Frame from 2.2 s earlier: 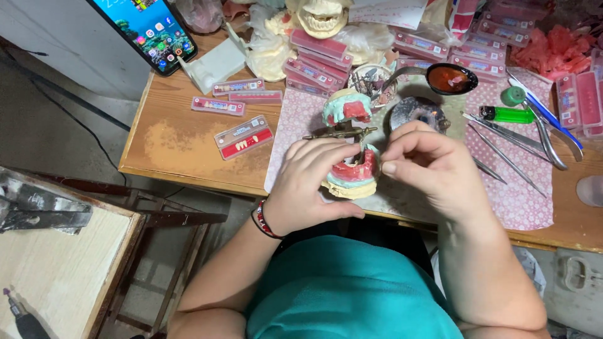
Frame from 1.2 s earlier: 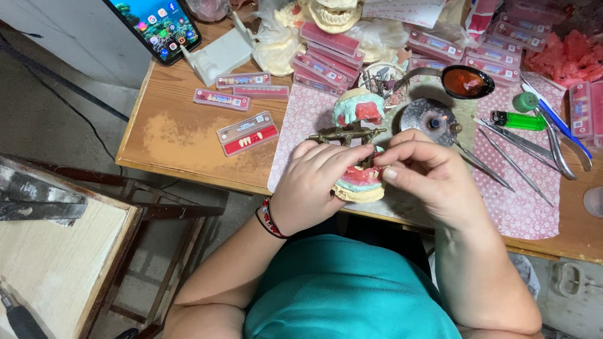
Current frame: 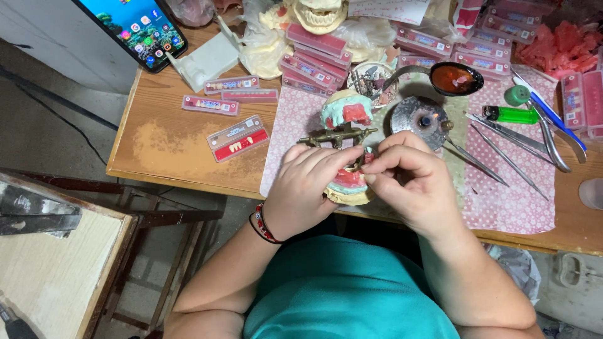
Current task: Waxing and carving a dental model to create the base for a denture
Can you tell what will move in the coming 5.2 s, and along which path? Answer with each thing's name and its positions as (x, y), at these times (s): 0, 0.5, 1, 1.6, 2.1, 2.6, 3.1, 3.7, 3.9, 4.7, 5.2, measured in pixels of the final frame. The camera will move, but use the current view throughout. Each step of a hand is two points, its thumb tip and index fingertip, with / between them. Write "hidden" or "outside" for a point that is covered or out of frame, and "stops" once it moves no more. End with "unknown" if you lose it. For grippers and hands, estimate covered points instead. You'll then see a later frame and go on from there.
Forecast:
left hand: (362, 193)/(359, 149) (361, 194)/(358, 150) (359, 192)/(360, 147) (356, 187)/(359, 145) (356, 186)/(359, 145) (355, 187)/(359, 146) (354, 186)/(359, 144) (353, 186)/(360, 144) (353, 186)/(359, 144) (360, 197)/(359, 154) (363, 196)/(363, 171)

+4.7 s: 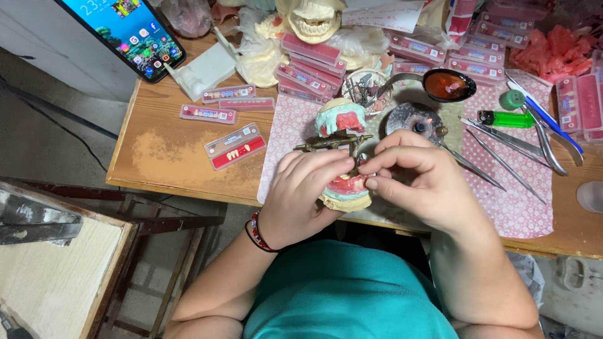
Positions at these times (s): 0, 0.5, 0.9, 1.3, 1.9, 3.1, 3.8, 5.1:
left hand: (354, 203)/(352, 160) (356, 201)/(356, 177) (355, 199)/(356, 179) (355, 199)/(355, 180) (356, 199)/(355, 178) (356, 201)/(352, 175) (355, 200)/(350, 175) (326, 209)/(358, 159)
right hand: (367, 181)/(365, 171) (360, 182)/(360, 177) (360, 181)/(360, 178) (360, 181)/(360, 177) (360, 181)/(360, 177) (362, 184)/(361, 178) (365, 182)/(363, 173) (484, 178)/(486, 181)

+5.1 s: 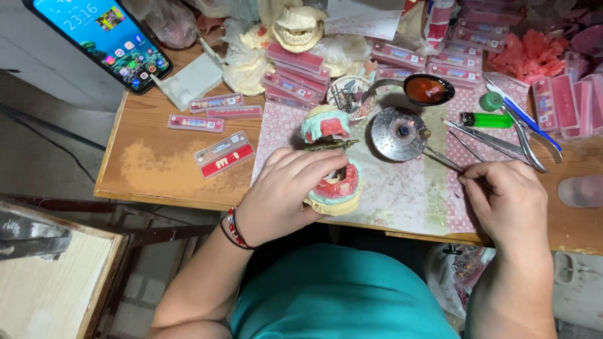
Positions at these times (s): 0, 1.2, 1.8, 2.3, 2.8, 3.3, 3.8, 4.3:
metal wax carving tool: (454, 167) (474, 148) (486, 121) (436, 179) (415, 190) (415, 196) (432, 191) (464, 146)
left hand: (316, 212)/(344, 161) (337, 206)/(350, 152) (345, 197)/(342, 145) (349, 199)/(345, 147) (353, 199)/(346, 146) (355, 200)/(346, 147) (354, 201)/(347, 148) (349, 202)/(347, 149)
right hand: (468, 177)/(470, 179) (483, 143)/(466, 140) (491, 113)/(477, 111) (455, 181)/(437, 175) (430, 197)/(418, 188) (427, 204)/(418, 194) (439, 196)/(428, 185) (466, 136)/(455, 136)

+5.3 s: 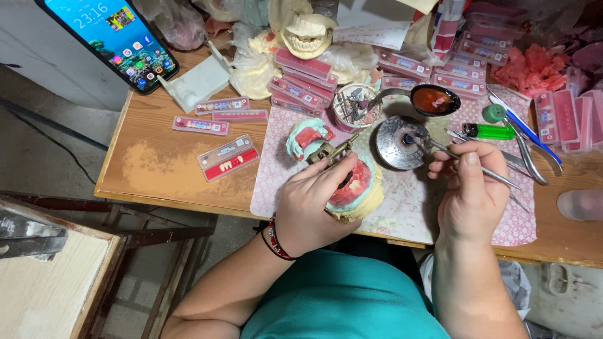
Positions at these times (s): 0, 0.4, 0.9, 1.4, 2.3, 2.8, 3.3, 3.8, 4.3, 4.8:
metal wax carving tool: (468, 163) (468, 163) (467, 164) (464, 187) (430, 221) (433, 221) (425, 231) (422, 236) (433, 221) (437, 208)
right hand: (468, 152)/(459, 151) (468, 153)/(458, 152) (466, 154)/(458, 153) (466, 181)/(448, 171) (429, 223)/(412, 210) (431, 224)/(414, 209) (423, 231)/(405, 221) (417, 236)/(399, 225) (430, 224)/(415, 209) (444, 208)/(425, 200)

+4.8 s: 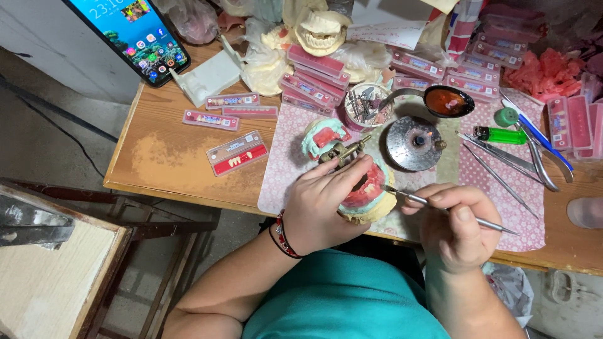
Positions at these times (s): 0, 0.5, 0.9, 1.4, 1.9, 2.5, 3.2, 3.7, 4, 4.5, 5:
metal wax carving tool: (449, 210) (450, 214) (437, 221) (523, 155) (512, 152) (467, 169) (428, 219) (433, 221) (415, 212) stops
left hand: (371, 212)/(368, 161) (374, 212)/(370, 161) (378, 213)/(369, 162) (380, 218)/(374, 167) (353, 217)/(377, 177) (350, 216)/(369, 176) (373, 226)/(375, 182) (374, 220)/(361, 187) (375, 220)/(355, 190) stops
right hand: (456, 210)/(436, 202) (456, 212)/(435, 206) (443, 221)/(424, 214) (527, 148)/(506, 137) (509, 146)/(497, 136) (468, 169)/(457, 146) (396, 216)/(407, 204) (407, 206)/(401, 200) (365, 201)/(387, 192) (365, 201)/(391, 188) (363, 201)/(389, 187)

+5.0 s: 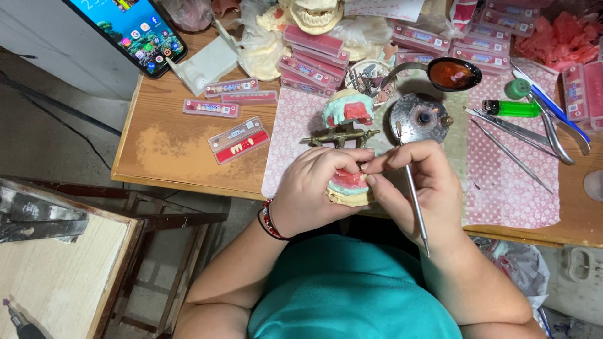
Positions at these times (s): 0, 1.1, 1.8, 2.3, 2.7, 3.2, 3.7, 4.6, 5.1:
metal wax carving tool: (414, 189) (449, 208) (427, 225) (432, 226) (475, 158) (467, 178) (436, 210) (433, 213) (432, 213)
left hand: (374, 200)/(355, 170) (375, 200)/(362, 169) (376, 197)/(363, 171) (375, 198)/(364, 172) (357, 194)/(369, 161) (361, 194)/(371, 167) (369, 197)/(374, 164) stops
right hand: (365, 181)/(391, 166) (430, 201)/(408, 174) (374, 205)/(391, 207) (376, 206)/(393, 208) (458, 144)/(462, 134) (439, 166)/(441, 148) (390, 198)/(413, 201) (388, 200)/(410, 206) (387, 199)/(409, 206)

